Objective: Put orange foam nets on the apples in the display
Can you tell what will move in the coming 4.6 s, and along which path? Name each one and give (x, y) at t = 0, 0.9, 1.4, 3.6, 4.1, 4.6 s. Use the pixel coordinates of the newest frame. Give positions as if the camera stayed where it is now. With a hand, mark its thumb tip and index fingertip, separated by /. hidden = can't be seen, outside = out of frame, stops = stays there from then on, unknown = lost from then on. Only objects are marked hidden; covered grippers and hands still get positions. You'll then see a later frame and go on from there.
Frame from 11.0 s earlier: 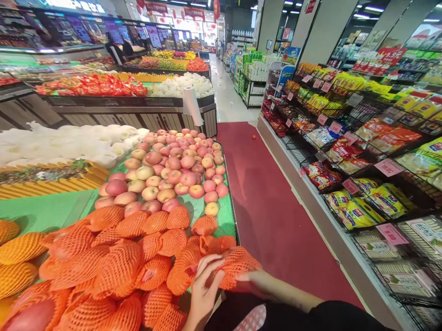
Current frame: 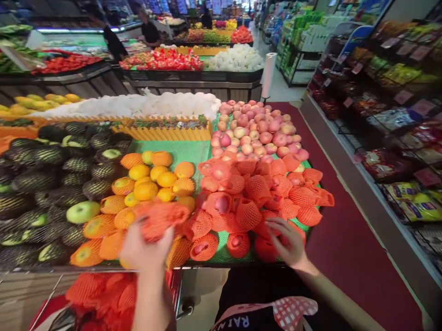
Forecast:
orange foam net: hidden (294, 131) (416, 197) (314, 133) (325, 140) (311, 158)
red apple: hidden hidden hidden (310, 131) (325, 142) (312, 159)
right hand: (272, 231)/(264, 226) outside/(436, 224) (427, 198)/(411, 190) (311, 133)/(305, 138) (332, 140)/(324, 145) (321, 128)/(317, 135)

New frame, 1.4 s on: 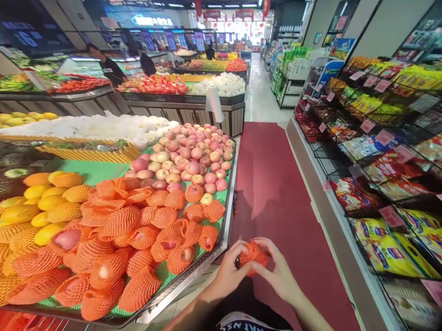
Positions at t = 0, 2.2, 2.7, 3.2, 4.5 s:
orange foam net: (253, 255) (223, 162) (221, 172) (208, 189) (207, 179)
red apple: hidden (209, 160) (219, 173) (208, 190) (205, 178)
left hand: (254, 258)/(249, 259) (216, 161)/(201, 156) (226, 177)/(211, 173) (195, 192)/(202, 192) (212, 189)/(194, 179)
right hand: (254, 259)/(254, 244) (215, 162)/(213, 166) (220, 173)/(217, 176) (207, 159)/(208, 166) (201, 170)/(203, 179)

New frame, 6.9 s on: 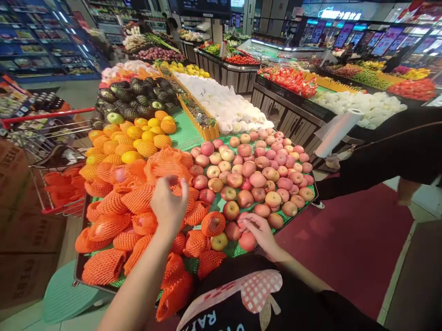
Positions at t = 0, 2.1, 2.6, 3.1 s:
orange foam net: (168, 166) hidden hidden (228, 231)
red apple: (247, 241) (244, 238) (225, 225) (214, 234)
left hand: (182, 180)/(177, 179) (239, 247)/(242, 247) (233, 242)/(220, 219) (224, 237)/(210, 226)

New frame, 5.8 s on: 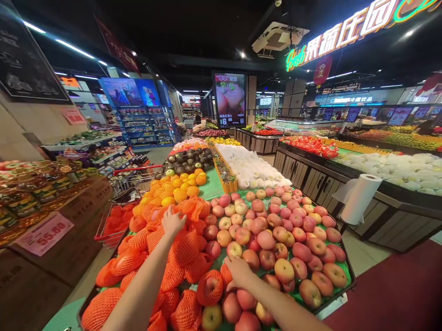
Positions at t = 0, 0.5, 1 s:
orange foam net: (227, 272) (228, 270) (234, 265)
orange foam net: (178, 213) (182, 202) (238, 295)
left hand: (186, 214)/(185, 216) (190, 204)/(184, 199) (228, 317)/(238, 285)
right hand: (228, 294)/(220, 267) (224, 293)/(220, 255) (251, 289)/(245, 272)

